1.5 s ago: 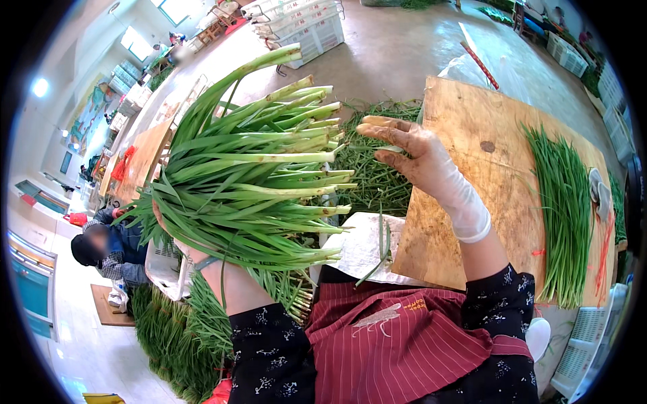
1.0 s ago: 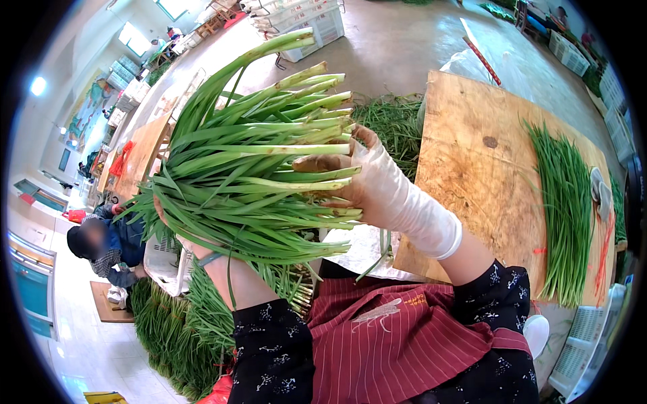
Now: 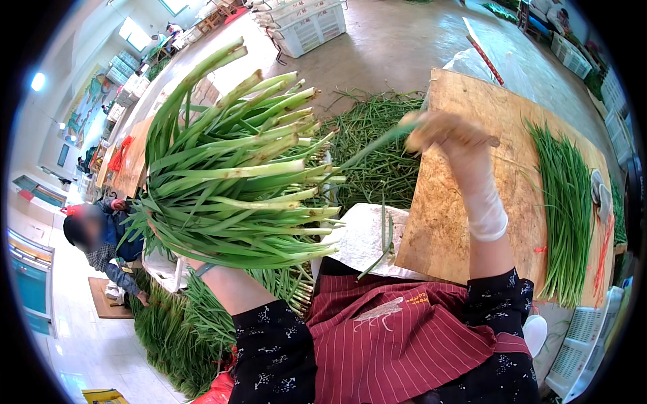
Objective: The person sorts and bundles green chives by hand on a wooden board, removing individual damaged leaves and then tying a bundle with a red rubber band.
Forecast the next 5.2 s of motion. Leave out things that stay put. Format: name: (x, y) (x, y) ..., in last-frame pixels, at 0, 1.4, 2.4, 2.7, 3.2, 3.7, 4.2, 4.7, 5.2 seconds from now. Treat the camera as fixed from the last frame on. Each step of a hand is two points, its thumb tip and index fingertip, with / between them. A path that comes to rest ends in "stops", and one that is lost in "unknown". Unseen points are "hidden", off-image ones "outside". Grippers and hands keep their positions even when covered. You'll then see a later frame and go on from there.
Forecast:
large bunch of green chives: (233, 182) (243, 188) (247, 186) (236, 189) (239, 187) (242, 187) (237, 187) (240, 191) (244, 187)
single chive leaf: hidden (207, 111) (258, 100) (387, 72) hidden hidden hidden hidden hidden
left hand: (152, 209)/(154, 189) (145, 203)/(147, 184) (155, 194)/(153, 174) (150, 215)/(148, 189) (152, 214)/(146, 192) (155, 207)/(150, 191) (153, 213)/(148, 198) (149, 215)/(145, 203) (151, 211)/(148, 198)
right hand: (426, 129)/(417, 134) (362, 170)/(342, 154) (361, 140)/(347, 133) (411, 112)/(407, 110) (317, 154)/(309, 129) (318, 156)/(319, 118) (376, 150)/(368, 133) (375, 221)/(367, 204) (334, 169)/(329, 154)

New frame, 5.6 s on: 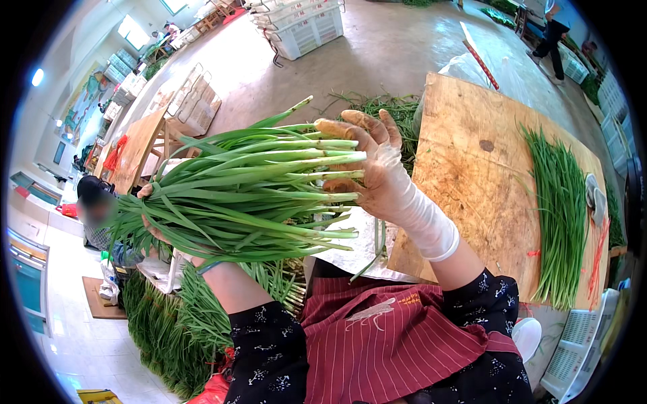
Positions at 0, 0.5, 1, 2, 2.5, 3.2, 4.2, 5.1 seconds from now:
large bunch of green chives: (238, 192) (242, 192) (242, 181) (239, 156) (250, 158) (217, 180) (452, 155) (461, 161)
left hand: (149, 211)/(146, 196) (144, 211)/(140, 191) (139, 181)/(147, 163) (147, 149)/(158, 138) (158, 153)/(167, 141) (129, 179)/(141, 162) (374, 112)/(386, 109) (444, 91)/(456, 98)
right hand: (323, 182)/(314, 157) (337, 186)/(331, 175) (377, 158)/(371, 153) (328, 140)/(319, 131) (347, 148)/(339, 131) (466, 136)/(474, 130) (587, 201)/(596, 186) (489, 226)/(508, 183)

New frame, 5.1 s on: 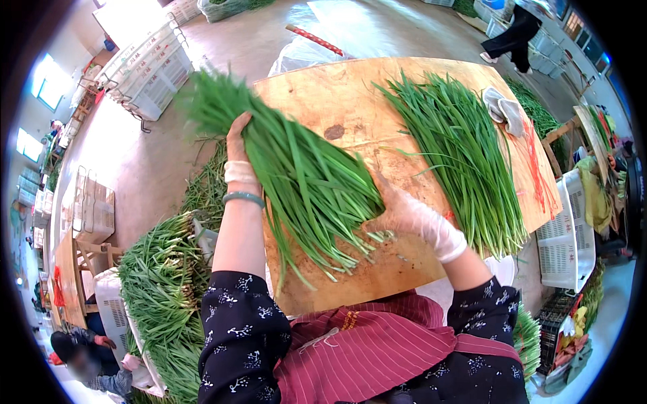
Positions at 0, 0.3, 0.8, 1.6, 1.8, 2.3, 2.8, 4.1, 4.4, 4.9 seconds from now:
large bunch of green chives: (298, 177) (321, 169) (314, 174) (307, 174) (320, 176) (324, 116) outside (291, 213) (290, 228) (226, 151)
small bunch of green chives: hidden hidden hidden hidden (286, 197) (121, 162) (257, 12) (317, 91) stops
left hand: (248, 112)/(267, 110) (265, 126)/(242, 122) (339, 232)/(330, 215) (326, 243)/(326, 238) (294, 250)/(294, 245) (116, 197)/(131, 180) (258, 76)/(255, 63) (301, 219)/(301, 208) (290, 220)/(292, 209) (288, 215)/(264, 163)
right hand: (365, 226)/(372, 164) (380, 224)/(393, 173) (343, 239)/(367, 191) (352, 235)/(363, 204) (360, 215)/(363, 189) (406, 132)/(403, 126) (469, 28)/(473, 32) (358, 238)/(368, 203) (301, 264)/(303, 214) (270, 255)/(290, 133)

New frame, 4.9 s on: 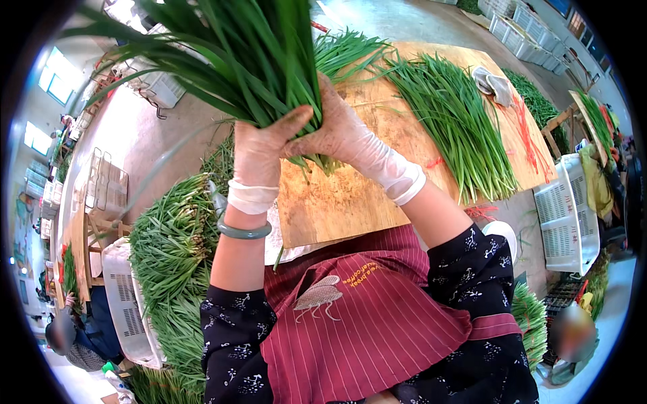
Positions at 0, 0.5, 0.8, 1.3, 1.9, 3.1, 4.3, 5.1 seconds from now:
large bunch of green chives: (263, 71) (281, 70) (301, 147) (404, 91) (471, 131) hidden hidden hidden
bundle of trimmed green chives: (453, 121) (453, 121) (453, 121) (453, 121) (460, 125) (464, 131) (471, 126) (471, 126)
red tie band: (435, 163) (435, 163) (435, 163) hidden hidden hidden hidden (442, 144)
left hand: (302, 108)/(287, 83) (318, 123)/(304, 104) (317, 145)/(331, 136) (436, 102)/(441, 101) (486, 108)/(478, 108) (500, 150)/(504, 131) (443, 156)/(439, 147) (441, 145)/(438, 143)
right hand: (284, 155)/(306, 70) (300, 153)/(306, 97) (336, 181)/(335, 144) (437, 155)/(443, 96) (484, 141)/(494, 114) (509, 136)/(499, 149) (449, 146)/(446, 136) (512, 147)/(510, 139)

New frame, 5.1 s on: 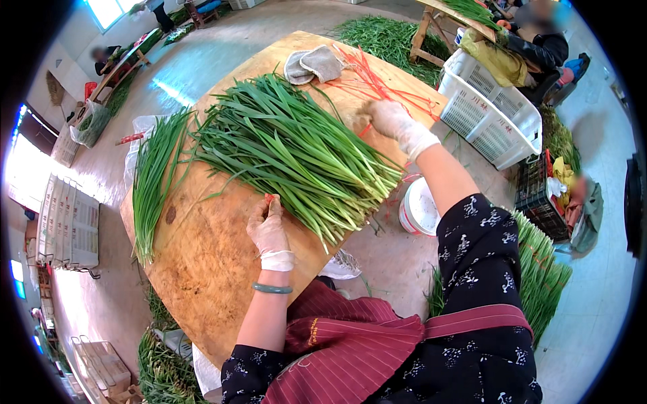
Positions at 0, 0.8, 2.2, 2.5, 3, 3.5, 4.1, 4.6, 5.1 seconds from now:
bundle of trimmed green chives: (298, 157) (297, 156) (246, 197) (239, 196) (242, 197) (231, 200) (225, 201) (227, 205) (256, 207)
red tie band: (269, 199) (262, 205) (215, 225) (220, 224) (221, 222) (226, 221) (224, 224) (250, 217) (278, 209)
left hand: (272, 198)/(270, 195) (270, 203)/(270, 201) (218, 226)/(217, 224) (218, 226)/(217, 226) (220, 226)/(219, 226) (223, 232)/(220, 228) (216, 232)/(217, 230) (240, 236)/(234, 231) (240, 229)/(245, 217)
right hand: (360, 120)/(353, 112) (352, 134)/(353, 137) (246, 249)/(235, 248) (228, 230)/(218, 227) (228, 221)/(224, 219) (226, 225)/(221, 223) (218, 228)/(220, 222) (244, 232)/(250, 217) (296, 206)/(297, 210)

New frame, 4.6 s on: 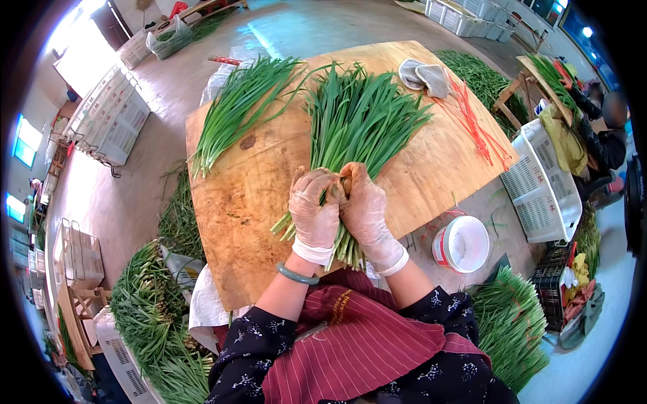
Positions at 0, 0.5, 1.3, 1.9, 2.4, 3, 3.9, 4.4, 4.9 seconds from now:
bundle of trimmed green chives: (349, 151) (368, 166) (268, 224) (256, 227) (243, 226) (249, 227) (141, 165) (177, 142) (194, 138)
red tie band: (334, 177) (364, 184) (308, 219) (297, 217) (255, 228) (187, 256) stops
left hand: (335, 185)/(335, 178) (342, 178)/(340, 173) (341, 271)/(334, 239) (306, 192)/(301, 188) (322, 212)/(286, 157) (316, 210)/(289, 167) (176, 185)/(155, 151) (168, 130)/(138, 106) (181, 142)/(156, 120)
right hand: (335, 184)/(348, 175) (388, 184)/(386, 189) (306, 198)/(309, 192) (301, 177)/(305, 175) (303, 194)/(309, 189) (300, 165)/(301, 141) (195, 201)/(188, 124) (159, 157)/(166, 104) (189, 150)/(198, 109)

